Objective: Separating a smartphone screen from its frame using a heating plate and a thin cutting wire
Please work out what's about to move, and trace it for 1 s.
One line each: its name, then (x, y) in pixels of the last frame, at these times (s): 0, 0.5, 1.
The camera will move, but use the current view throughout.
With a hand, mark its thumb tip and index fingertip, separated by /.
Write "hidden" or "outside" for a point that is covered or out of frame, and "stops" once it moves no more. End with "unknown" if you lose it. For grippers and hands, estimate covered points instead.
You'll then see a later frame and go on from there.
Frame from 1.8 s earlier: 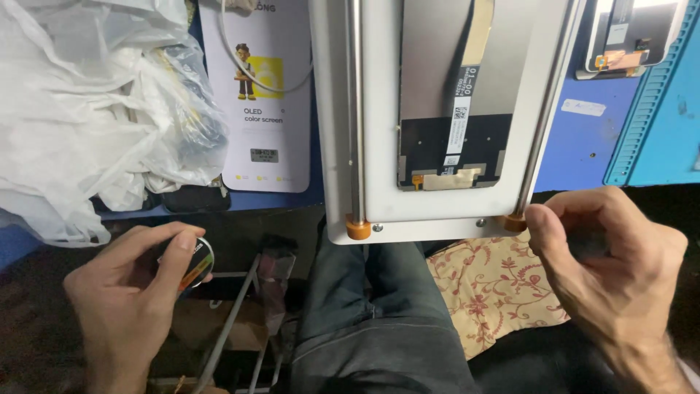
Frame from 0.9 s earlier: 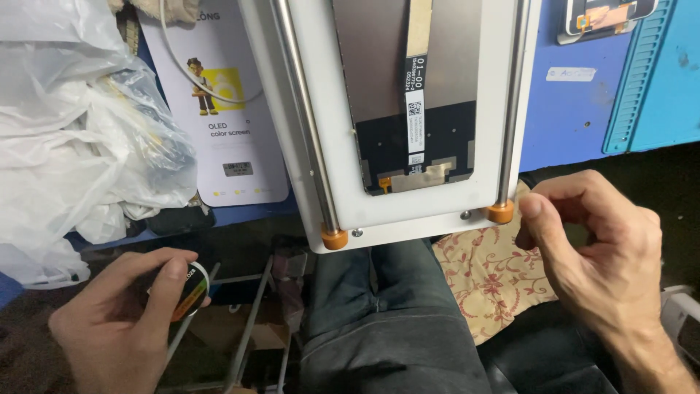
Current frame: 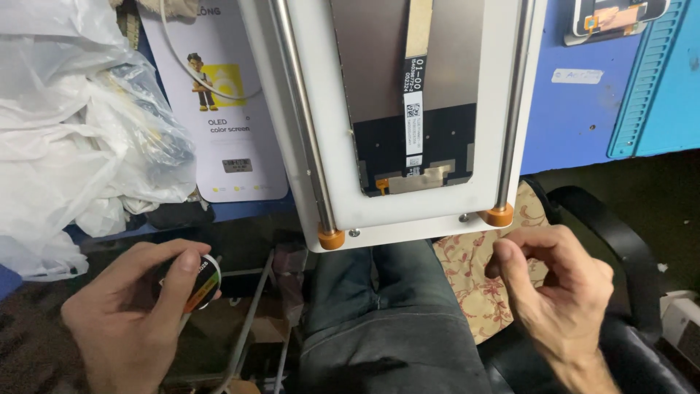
small black spool of cutting wire: (197, 282) (180, 281) (180, 267)
left hand: (189, 245)/(204, 251) (178, 245)/(194, 248) (183, 229)/(196, 233)

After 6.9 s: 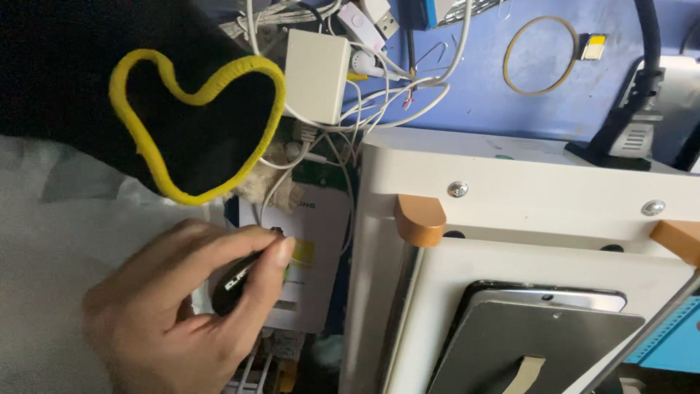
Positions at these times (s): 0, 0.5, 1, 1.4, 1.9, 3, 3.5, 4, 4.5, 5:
small black spool of cutting wire: (237, 281) (230, 293) (262, 314) (229, 303) (200, 305) (220, 332) (221, 361) outside outside outside
left hand: (279, 228)/(277, 241) (258, 235)/(260, 254) (290, 258)/(291, 269) (261, 255)/(257, 264) (233, 248)/(229, 253) (248, 280)/(248, 295) (251, 311)/(250, 324) (269, 344)/(267, 350) (238, 350)/(237, 361) (268, 374)/(265, 379)

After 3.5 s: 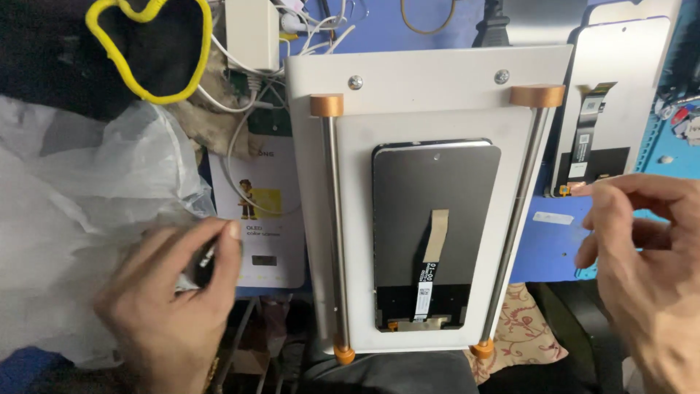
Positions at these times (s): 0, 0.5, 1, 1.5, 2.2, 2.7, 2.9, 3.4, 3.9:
small black spool of cutting wire: (208, 258) (223, 288) (196, 299) (221, 319) (233, 350) (235, 366) (217, 366) (243, 389) (223, 388)
left hand: (230, 218)/(230, 228) (248, 242)/(246, 247) (223, 255)/(223, 264) (252, 275)/(250, 280) (256, 307)/(256, 316) (260, 329)/(260, 335) (244, 326)/(245, 335) (268, 349)/(268, 356) (252, 350)/(253, 357)
right hand: (610, 185)/(607, 190) (621, 198)/(613, 207) (584, 226)/(591, 231) (603, 239)/(598, 245) (596, 269)/(592, 276) unknown

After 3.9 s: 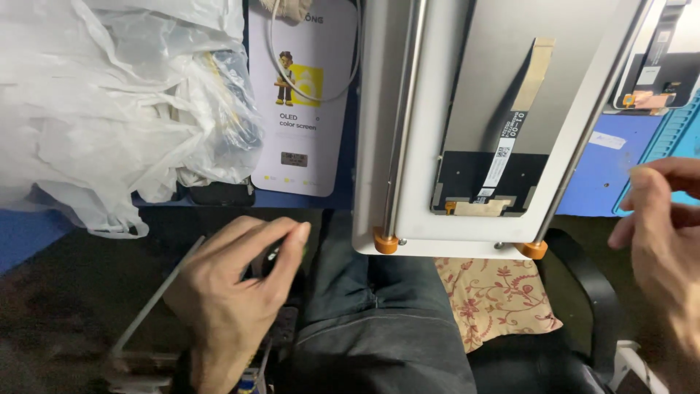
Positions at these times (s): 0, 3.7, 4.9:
small black spool of cutting wire: (268, 258) (284, 285) hidden
gray phone display panel with flex cable: (514, 88) (514, 88) (546, 62)
left hand: (302, 223)/(302, 231) (334, 225)/(330, 233) (366, 274)/(366, 277)
right hand: (650, 163)/(640, 178) outside/(686, 243) (509, 221)/(537, 241)

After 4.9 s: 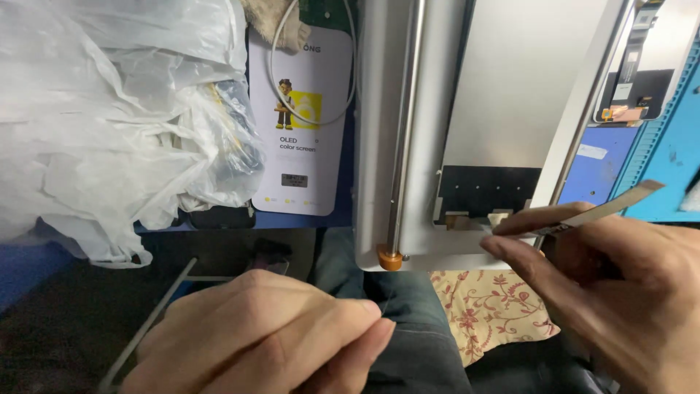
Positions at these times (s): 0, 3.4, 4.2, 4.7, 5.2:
small black spool of cutting wire: hidden (426, 113) (540, 226) outside outside
gray phone display panel with flex cable: (512, 93) (571, 121) outside outside outside
left hand: (354, 303)/(354, 306) outside/(498, 43) outside/(660, 212) outside outside

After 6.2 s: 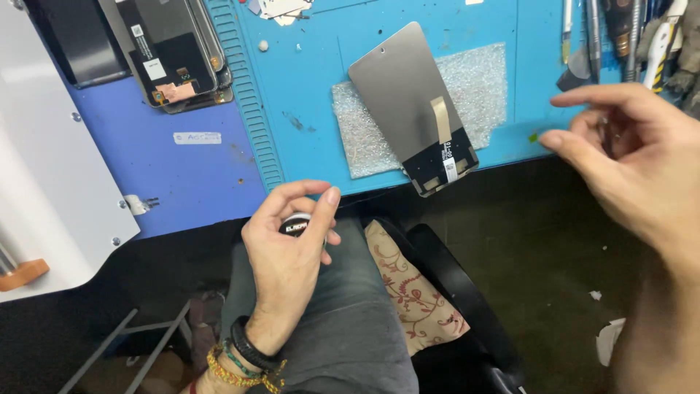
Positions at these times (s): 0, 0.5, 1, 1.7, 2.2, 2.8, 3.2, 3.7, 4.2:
small black spool of cutting wire: (297, 229) (319, 246) (321, 246) (312, 249) (328, 255) hidden hidden hidden hidden
small gray metal rod: (605, 134) (552, 121) (506, 110) stops
left hand: (333, 191)/(330, 192) (338, 218)/(337, 211) (346, 220)/(344, 219) (334, 226)/(340, 227) (343, 236)/(341, 250) (420, 306)/(409, 328) (462, 307)/(464, 321) (494, 294)/(497, 311) (466, 343)/(470, 320)
right hand: (545, 134)/(558, 101) (543, 77)/(519, 70) (544, 160)/(554, 156) (441, 191)/(440, 193) (442, 185)/(437, 190) (434, 185)/(440, 196) (467, 203)/(450, 206) (548, 176)/(539, 178) (512, 105)/(508, 98)

